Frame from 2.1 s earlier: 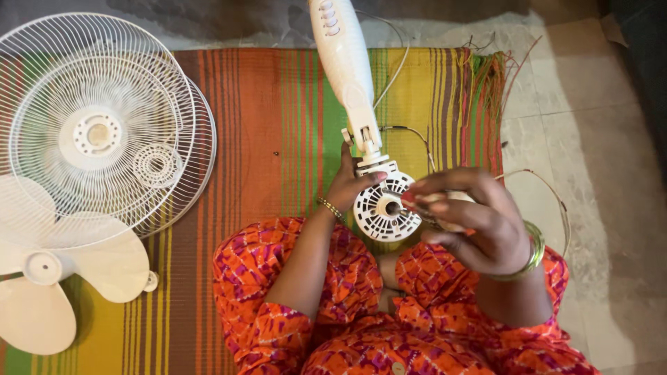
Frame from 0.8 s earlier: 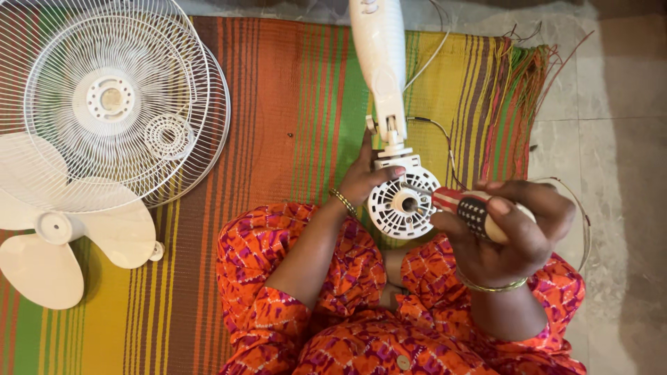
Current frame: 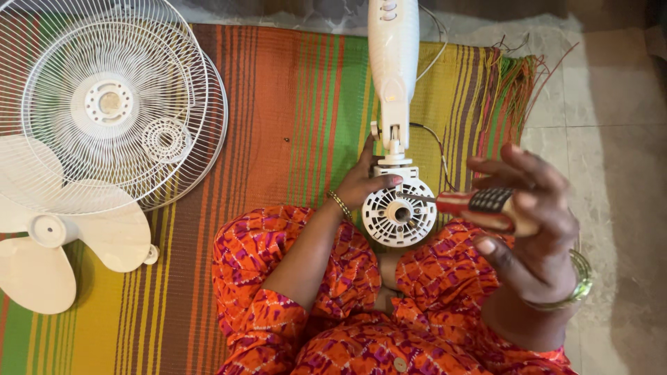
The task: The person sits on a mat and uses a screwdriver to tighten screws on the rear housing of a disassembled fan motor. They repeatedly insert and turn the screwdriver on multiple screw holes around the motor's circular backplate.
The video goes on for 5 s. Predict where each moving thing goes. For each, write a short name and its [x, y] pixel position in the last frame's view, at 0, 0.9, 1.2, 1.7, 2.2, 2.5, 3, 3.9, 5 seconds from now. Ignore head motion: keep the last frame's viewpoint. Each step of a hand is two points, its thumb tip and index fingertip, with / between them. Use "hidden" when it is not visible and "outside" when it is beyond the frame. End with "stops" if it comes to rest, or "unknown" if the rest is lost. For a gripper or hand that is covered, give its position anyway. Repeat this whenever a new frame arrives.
flag-patterned screwdriver: [471, 206] [456, 230] [448, 226] [472, 215] [440, 229] [507, 210] [527, 151] [474, 176] [474, 176]
white fan motor with neck: [395, 158] [396, 156] [396, 157] [392, 154] [393, 153] [384, 148] [382, 150] [392, 150] [407, 157]
left hand: [398, 181]/[368, 134] [401, 177]/[369, 132] [401, 178]/[368, 132] [398, 173]/[366, 133] [397, 173]/[365, 133] [387, 168]/[361, 133] [382, 169]/[357, 137] [377, 155]/[368, 132] [296, 155]/[292, 147]
right hand: [480, 235]/[510, 200] [435, 271]/[493, 227] [496, 280]/[492, 277] [483, 262]/[520, 216] [414, 249]/[459, 232] [542, 206]/[602, 194] [483, 125]/[485, 115] [413, 158]/[407, 130] [425, 153]/[405, 156]

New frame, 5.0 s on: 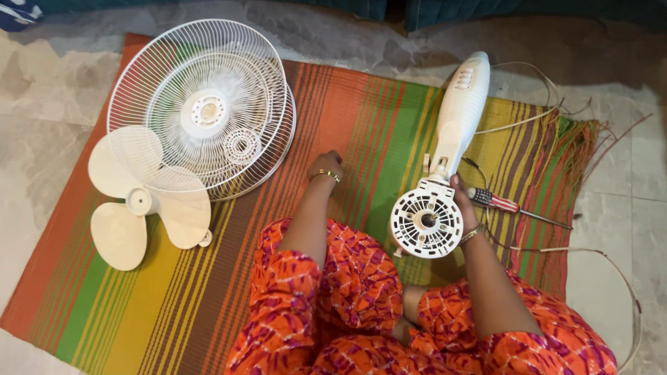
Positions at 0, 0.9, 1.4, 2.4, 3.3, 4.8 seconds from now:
white fan motor with neck: [439, 177] [432, 197] [431, 203] [428, 207] stops
left hand: [341, 165]/[339, 159] [393, 210]/[394, 207] [408, 226]/[407, 221] [407, 219]/[397, 214] [410, 230]/[399, 221] [407, 231]/[405, 226]
right hand: [455, 174]/[437, 177] [443, 187]/[431, 186] [443, 191]/[427, 186] [441, 195]/[427, 192] stops

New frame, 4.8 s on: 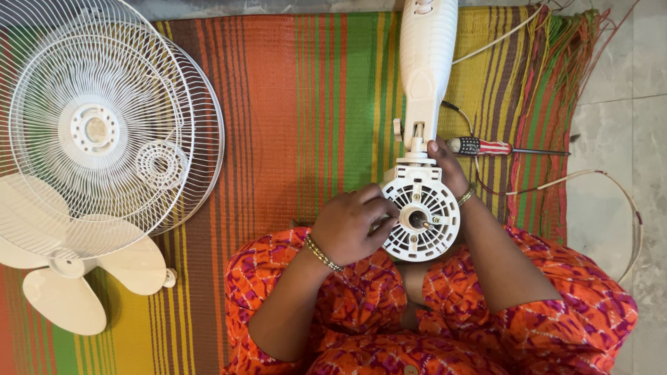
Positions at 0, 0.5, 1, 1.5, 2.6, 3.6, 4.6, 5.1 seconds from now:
white fan motor with neck: [418, 156] [418, 156] [417, 156] [418, 157] [418, 157] [420, 169] [451, 211] [451, 211]
left hand: [394, 224]/[390, 217] [394, 222]/[392, 214] [396, 220]/[391, 212] [393, 221]/[393, 214] [392, 221]/[396, 202] [388, 222]/[397, 212] unknown
right hand: [431, 142]/[411, 134] [431, 142]/[412, 133] [433, 142]/[414, 136] [433, 142]/[415, 135] [434, 139]/[416, 132] [433, 140]/[412, 138] [472, 114]/[453, 103] [522, 116]/[490, 103]

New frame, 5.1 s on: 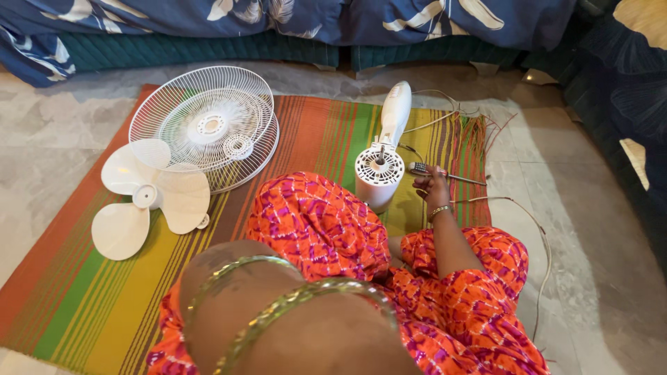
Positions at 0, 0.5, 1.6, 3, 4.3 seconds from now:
flag-patterned screwdriver: [440, 174] [440, 174] [436, 176] [484, 167] [381, 120]
left hand: [332, 95]/[342, 65] [457, 119]/[479, 88] [400, 119]/[395, 101] [352, 132]/[354, 125] [370, 179]/[381, 156]
right hand: [438, 164]/[425, 165] [436, 168]/[424, 169] [418, 169]/[425, 159] [481, 166]/[491, 153] [407, 116]/[401, 112]

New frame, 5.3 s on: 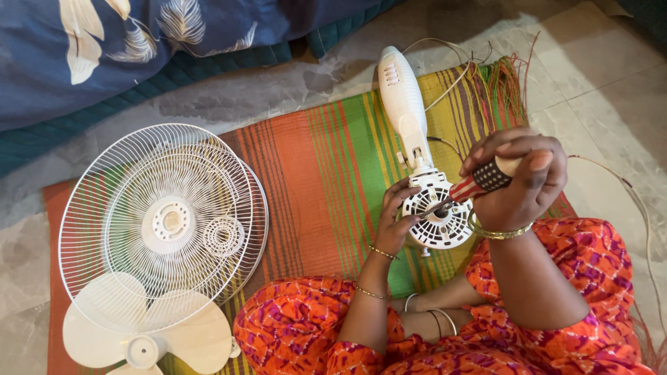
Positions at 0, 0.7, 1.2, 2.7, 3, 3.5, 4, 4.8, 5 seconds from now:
flag-patterned screwdriver: [471, 185] [470, 190] [474, 181] [465, 181] [458, 198] [453, 194] [465, 199] [459, 197] [463, 187]
right hand: [548, 160]/[504, 158] [545, 170]/[499, 166] [531, 153]/[507, 149] [440, 202]/[453, 177] [452, 224]/[463, 188] [443, 221]/[468, 184] [448, 214]/[465, 176] [448, 208]/[456, 174] [464, 199]/[474, 155]

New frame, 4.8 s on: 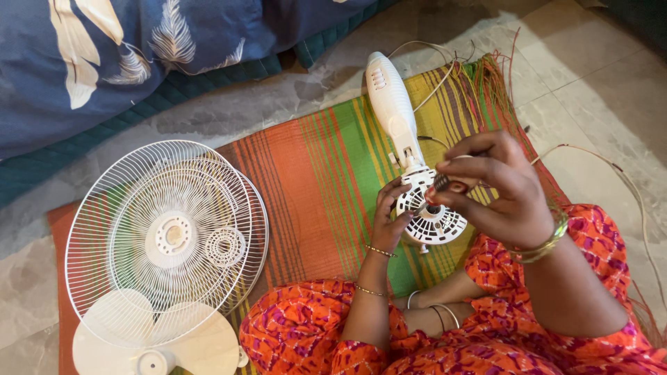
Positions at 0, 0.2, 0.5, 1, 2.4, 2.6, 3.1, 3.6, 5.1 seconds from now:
left hand: [412, 215]/[409, 188] [412, 215]/[410, 187] [399, 211]/[409, 187] [400, 206]/[409, 185] stops
right hand: [434, 197]/[439, 163] [449, 187]/[453, 144] [416, 196]/[442, 147] [449, 191]/[458, 151] [424, 197]/[444, 149] [440, 195]/[445, 148] [422, 204]/[435, 159] [426, 189]/[447, 138] [428, 201]/[463, 130]

